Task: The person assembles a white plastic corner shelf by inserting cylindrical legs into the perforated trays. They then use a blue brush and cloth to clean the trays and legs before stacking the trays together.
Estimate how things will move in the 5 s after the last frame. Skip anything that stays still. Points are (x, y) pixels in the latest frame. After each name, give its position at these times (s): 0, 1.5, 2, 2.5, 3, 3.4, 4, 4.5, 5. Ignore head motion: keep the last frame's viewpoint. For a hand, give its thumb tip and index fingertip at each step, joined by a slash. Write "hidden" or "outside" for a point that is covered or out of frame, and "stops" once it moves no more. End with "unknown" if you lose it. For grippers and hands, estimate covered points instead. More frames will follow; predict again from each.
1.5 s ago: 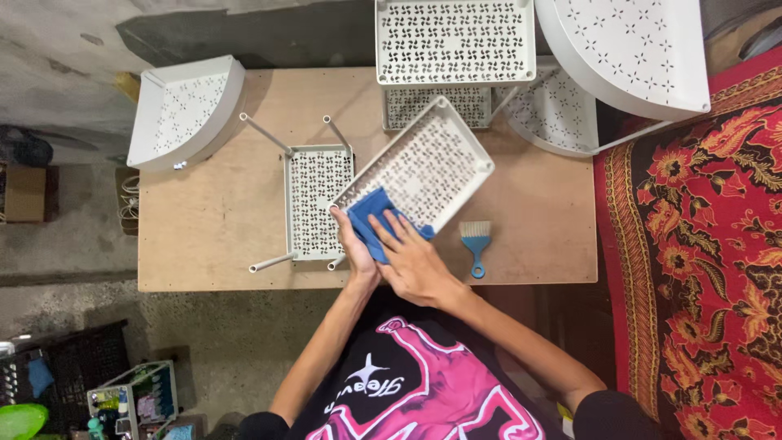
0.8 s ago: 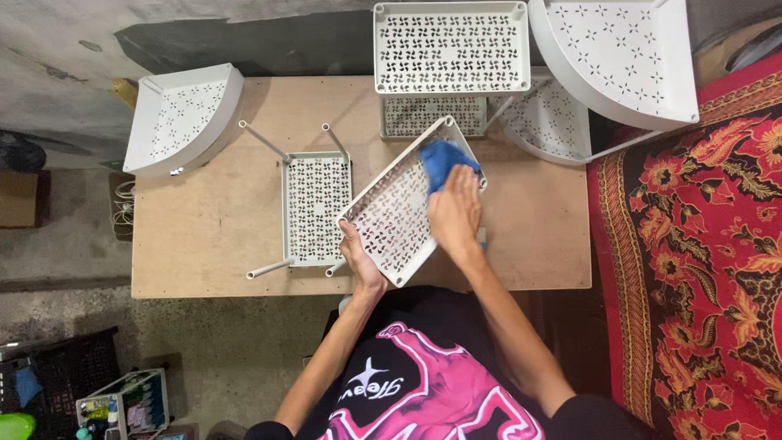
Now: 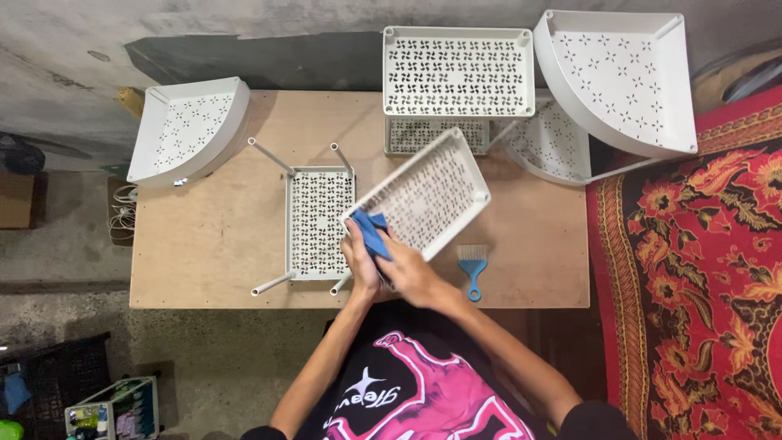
white rectangular perforated tray: (418, 204) (432, 233) (465, 204) (466, 213) (429, 232) (431, 226) (426, 227) (421, 240) (478, 201)
blue cloth: (371, 235) (473, 190) (402, 234) (401, 242) (464, 196) (482, 185) (462, 193) (451, 209) (420, 229)
left hand: (350, 227)/(375, 240) (390, 259)/(392, 242) (394, 258)/(391, 253) (394, 255)/(396, 254) (388, 254)/(391, 237) (384, 254)/(386, 238) (383, 247)/(387, 230) (397, 244)/(399, 233) (412, 250)/(412, 237)
right hand: (390, 262)/(381, 240) (475, 214)/(461, 187) (412, 265)/(396, 234) (396, 280)/(386, 246) (451, 218)/(445, 195) (478, 206)/(469, 183) (460, 226)/(447, 193) (448, 228)/(432, 209) (400, 251)/(404, 226)

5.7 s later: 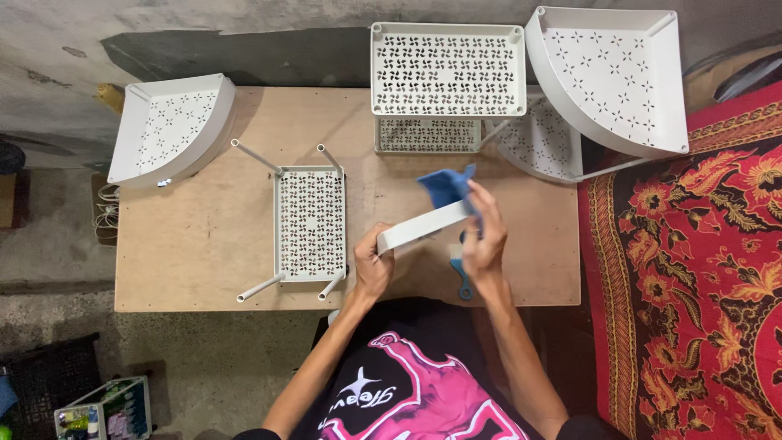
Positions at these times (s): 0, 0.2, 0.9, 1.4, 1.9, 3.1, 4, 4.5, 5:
white rectangular perforated tray: (425, 226) (424, 226) (420, 225) (422, 223) (420, 225) (486, 204) (425, 223) stops
blue cloth: (452, 189) (424, 215) (473, 197) (471, 190) (471, 194) (440, 223) (491, 190) (503, 185) (491, 192)
left hand: (391, 233)/(395, 231) (397, 237)/(403, 235) (380, 242)/(388, 236) (381, 243)/(389, 233) (385, 240)/(389, 232) (388, 246)/(395, 235) (373, 249)/(379, 237) (380, 246)/(384, 242) (384, 246)/(389, 240)
right hand: (472, 209)/(465, 187) (409, 251)/(403, 227) (462, 217)/(450, 191) (463, 205)/(455, 187) (452, 213)/(444, 192) (419, 255)/(414, 232) (477, 211)/(473, 190) (493, 199)/(494, 176) (472, 210)/(466, 189)

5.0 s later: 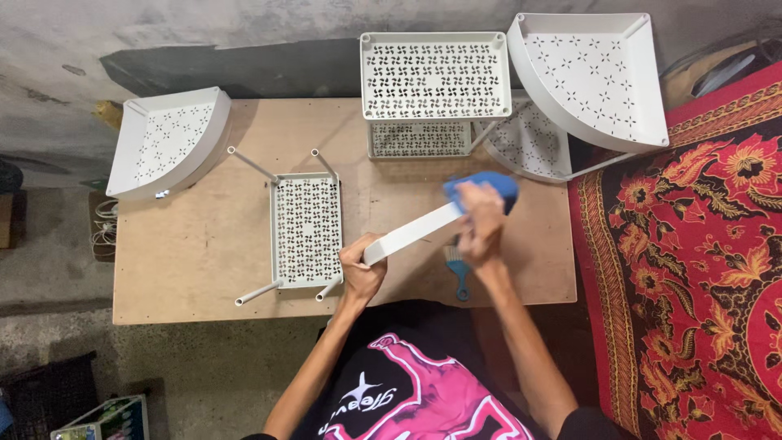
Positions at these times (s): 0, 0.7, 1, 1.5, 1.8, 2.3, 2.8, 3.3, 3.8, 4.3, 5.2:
white rectangular perforated tray: (425, 225) (429, 229) (415, 236) (392, 239) (413, 238) (420, 249) (422, 249) (416, 242) (408, 231) (400, 209) (420, 228)
blue cloth: (483, 192) (460, 212) (454, 204) (434, 210) (457, 197) (451, 212) (432, 209) (397, 235) (419, 243) (438, 239) (418, 203)
left hand: (381, 248)/(386, 242) (399, 244)/(384, 220) (396, 244)/(399, 232) (404, 251)/(396, 233) (390, 254)/(391, 240) (382, 210)/(383, 204) (364, 204)/(380, 207) (339, 209)/(355, 212) (320, 215)/(339, 209) (309, 210)/(327, 203) (344, 217)/(358, 216)
right hand: (466, 209)/(459, 189) (473, 201)/(457, 189) (442, 215)/(434, 199) (408, 238)/(400, 220) (441, 224)/(434, 212) (412, 231)/(416, 206) (385, 237)/(389, 208) (382, 278)/(371, 248) (395, 287)/(392, 249) (393, 267)/(427, 227) (379, 217)/(402, 184)

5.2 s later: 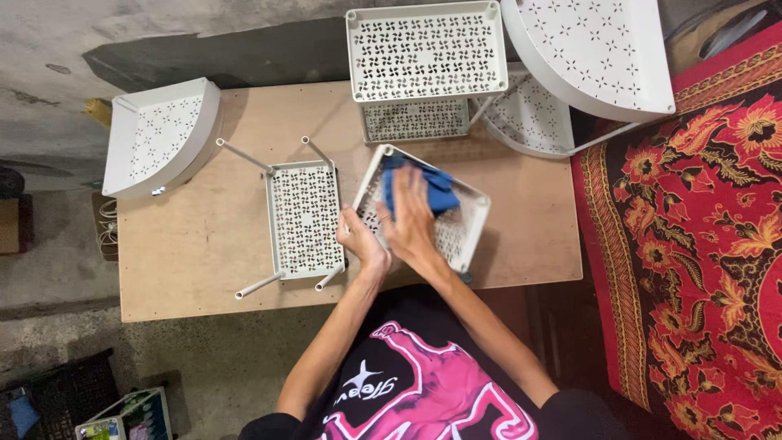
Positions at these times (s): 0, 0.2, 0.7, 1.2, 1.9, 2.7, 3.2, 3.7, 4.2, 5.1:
white rectangular perforated tray: (422, 214) (424, 216) (414, 210) (399, 204) (399, 220) (394, 200) (401, 183) (431, 238) (402, 210) (397, 213)
blue cloth: (418, 188) (414, 189) (415, 231) (468, 202) (457, 227) (460, 216) (459, 203) (448, 186) (440, 193) (429, 196)
left hand: (343, 206)/(358, 205) (343, 209)/(357, 206) (326, 207)/(344, 202) (313, 208)/(328, 199) (311, 207)/(332, 207) (300, 196)/(322, 197) (300, 196)/(318, 188) (432, 216)/(410, 176) (371, 178)/(377, 186) (357, 189)/(356, 200)
right hand: (379, 205)/(401, 169) (375, 213)/(383, 175) (403, 266)/(391, 247) (463, 218)/(466, 195) (454, 203)/(450, 191) (467, 197)/(472, 188) (469, 192)/(461, 195) (458, 185)/(449, 161) (450, 192)/(455, 184) (437, 190)/(437, 174)

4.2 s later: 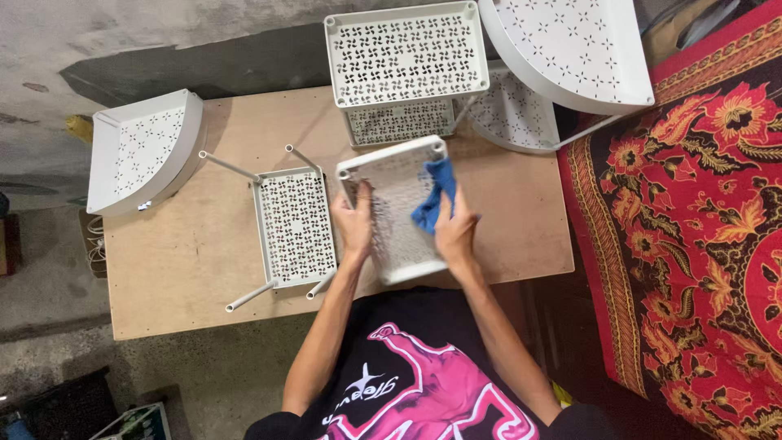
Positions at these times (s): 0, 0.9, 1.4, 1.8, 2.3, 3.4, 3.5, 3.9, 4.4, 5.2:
white rectangular perforated tray: (398, 214) (393, 217) (376, 194) (419, 228) (399, 232) (413, 223) (414, 226) (412, 201) (412, 182) (408, 224)
blue cloth: (435, 196) (424, 200) (447, 203) (443, 192) (453, 208) (468, 194) (465, 196) (468, 187) (466, 175) (463, 205)
left hand: (366, 184)/(372, 191) (353, 195)/(352, 205) (321, 200)/(320, 197) (419, 224)/(398, 187) (373, 214)/(376, 210) (382, 194)/(382, 200) (386, 190)/(388, 201) (448, 266)/(437, 219) (415, 241)/(411, 207) (388, 227)/(386, 209)
right hand: (445, 194)/(449, 186) (432, 193)/(432, 177) (450, 192)/(448, 183) (468, 196)/(457, 181) (460, 209)/(457, 187) (468, 198)/(470, 184) (460, 206)/(466, 188) (472, 188)/(466, 184) (489, 184)/(473, 182) (482, 197)/(457, 180)

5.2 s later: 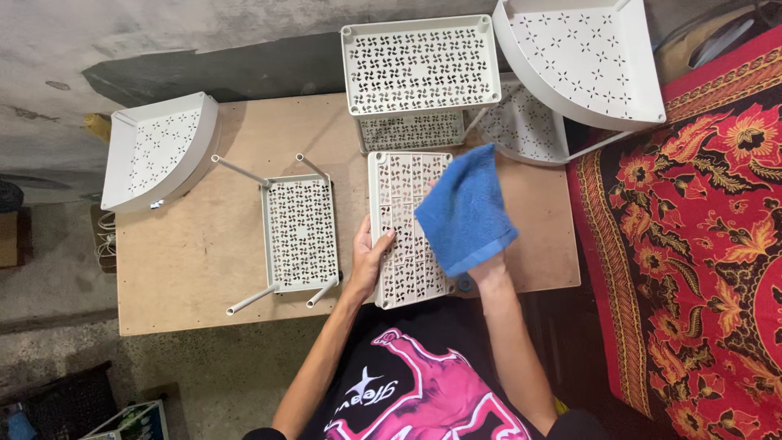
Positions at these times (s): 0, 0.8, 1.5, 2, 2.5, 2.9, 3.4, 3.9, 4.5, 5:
white rectangular perforated tray: (412, 229) (417, 235) (417, 226) (423, 228) (427, 227) (407, 226) (423, 245) (418, 234) (401, 205) (390, 197)
blue cloth: (467, 211) (428, 188) (423, 185) (422, 179) (432, 195) (437, 257) (429, 192) (415, 193) (418, 225) (431, 239)
left hand: (392, 231)/(390, 213) (391, 230)/(387, 204) (369, 212)/(385, 194) (373, 209)/(391, 199) (382, 211)/(394, 206) (374, 216)/(381, 209) (391, 230)/(394, 221) (386, 220)/(387, 208) (360, 203)/(365, 194) (351, 198)/(359, 192)
right hand: (486, 205)/(461, 187) (399, 202)/(406, 159) (395, 203)/(387, 164) (394, 197)/(384, 159) (411, 220)/(392, 187) (418, 276)/(418, 237) (401, 195)/(410, 160) (395, 205)/(395, 171) (403, 249)/(396, 215) (412, 272)/(412, 235)

